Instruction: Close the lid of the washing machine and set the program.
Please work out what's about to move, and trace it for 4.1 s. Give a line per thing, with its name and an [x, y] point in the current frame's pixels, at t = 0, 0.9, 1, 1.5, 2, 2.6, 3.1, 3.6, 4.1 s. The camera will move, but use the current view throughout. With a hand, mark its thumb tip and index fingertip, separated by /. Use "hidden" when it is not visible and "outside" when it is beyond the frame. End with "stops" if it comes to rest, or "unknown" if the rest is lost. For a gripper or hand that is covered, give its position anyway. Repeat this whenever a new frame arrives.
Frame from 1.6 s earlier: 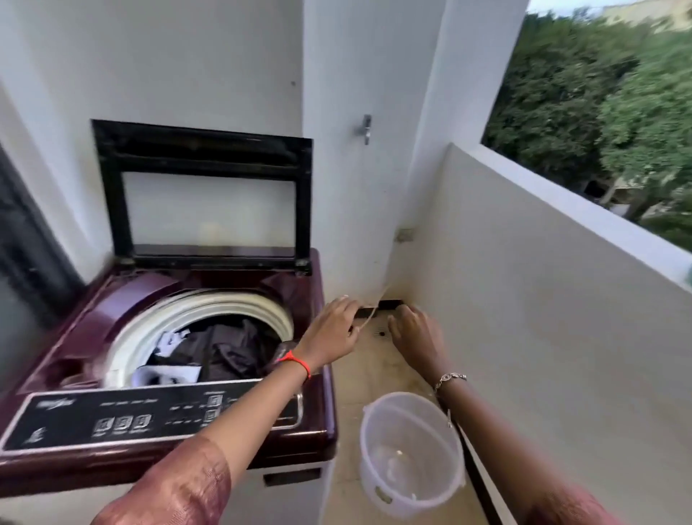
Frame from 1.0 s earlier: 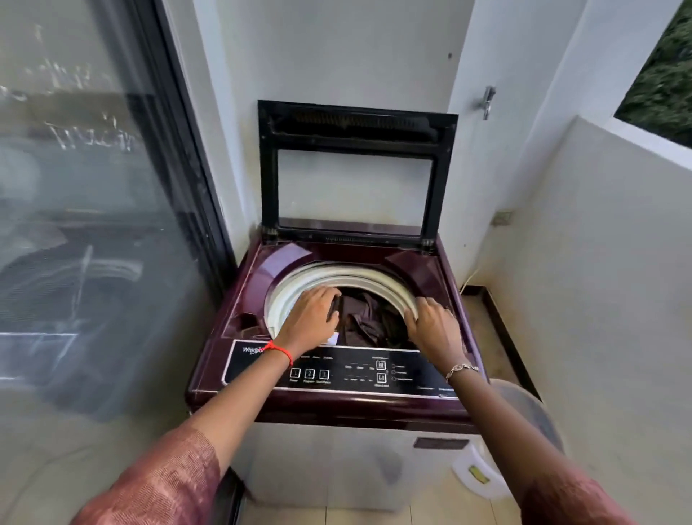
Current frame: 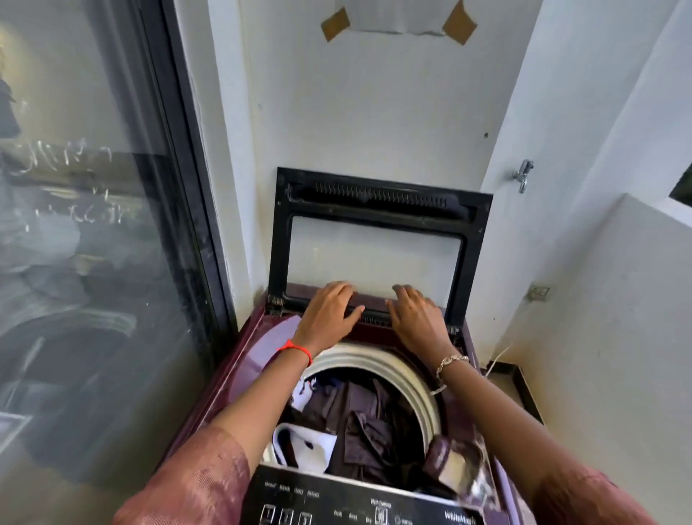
maroon washing machine lid with glass window: [374, 251] [371, 260] [371, 260] [372, 262] [373, 299] [355, 372] [355, 375] [358, 378] [354, 394]
left hand: [361, 306]/[355, 294] [374, 192]/[373, 176] [374, 190]/[374, 177] [373, 196]/[371, 180] [361, 277]/[364, 246] [315, 466]/[324, 435] [305, 458]/[321, 445] [306, 458]/[323, 444] [250, 478]/[272, 437]
right hand: [388, 301]/[396, 294] [387, 185]/[398, 189] [385, 186]/[397, 188] [382, 197]/[397, 192] [370, 281]/[388, 264] [351, 459]/[360, 441] [357, 469]/[353, 449] [356, 469]/[355, 451] [336, 498]/[345, 467]

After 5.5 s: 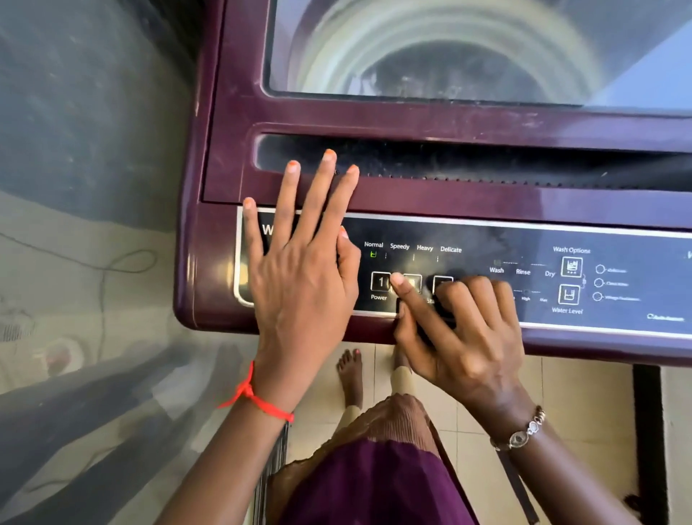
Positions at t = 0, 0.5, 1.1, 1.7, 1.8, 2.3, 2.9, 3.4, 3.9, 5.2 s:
left hand: [333, 231]/[346, 165] [338, 230]/[338, 170] [339, 230]/[335, 185] [335, 231]/[332, 179] stops
right hand: [404, 291]/[402, 260] [460, 278]/[448, 264] [607, 272]/[587, 252] [597, 272]/[559, 277] [598, 269]/[561, 301] [596, 284]/[561, 283] [602, 294]/[564, 302] [455, 282]/[451, 299] [453, 280]/[456, 325] [651, 198]/[661, 150]

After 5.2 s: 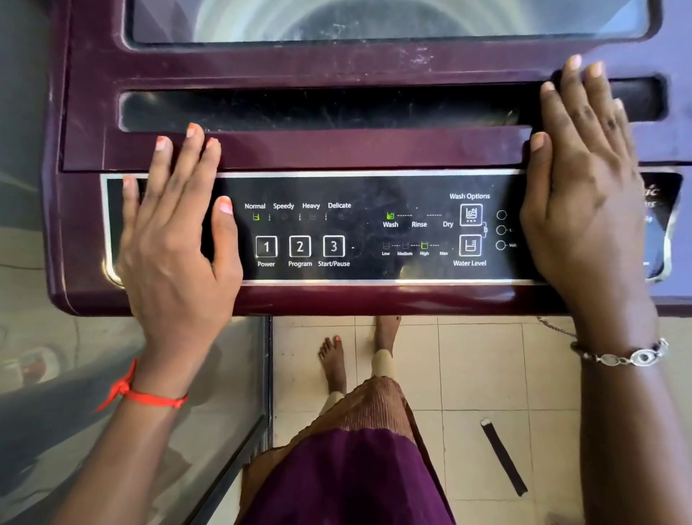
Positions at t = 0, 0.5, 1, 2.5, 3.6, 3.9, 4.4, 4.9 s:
left hand: [212, 193]/[201, 134] [208, 192]/[197, 138] [210, 194]/[200, 142] [216, 200]/[216, 142] [229, 196]/[221, 143] stops
right hand: [551, 130]/[563, 76] [541, 141]/[556, 86] [538, 156]/[550, 111] [549, 158]/[551, 127] [548, 159]/[548, 130] stops

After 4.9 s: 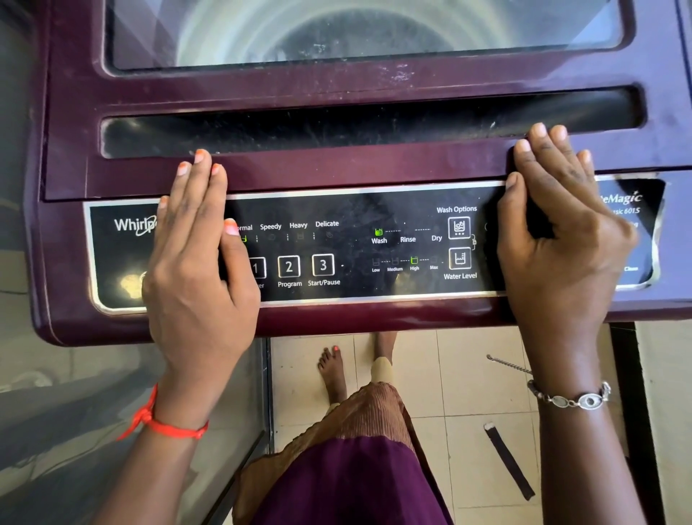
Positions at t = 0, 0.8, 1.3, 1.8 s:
left hand: [212, 222]/[206, 166] [212, 220]/[205, 162] [217, 222]/[209, 166] [237, 207]/[227, 147]
right hand: [531, 172]/[528, 144] [527, 172]/[531, 141] [512, 174]/[513, 128] [503, 157]/[502, 124]

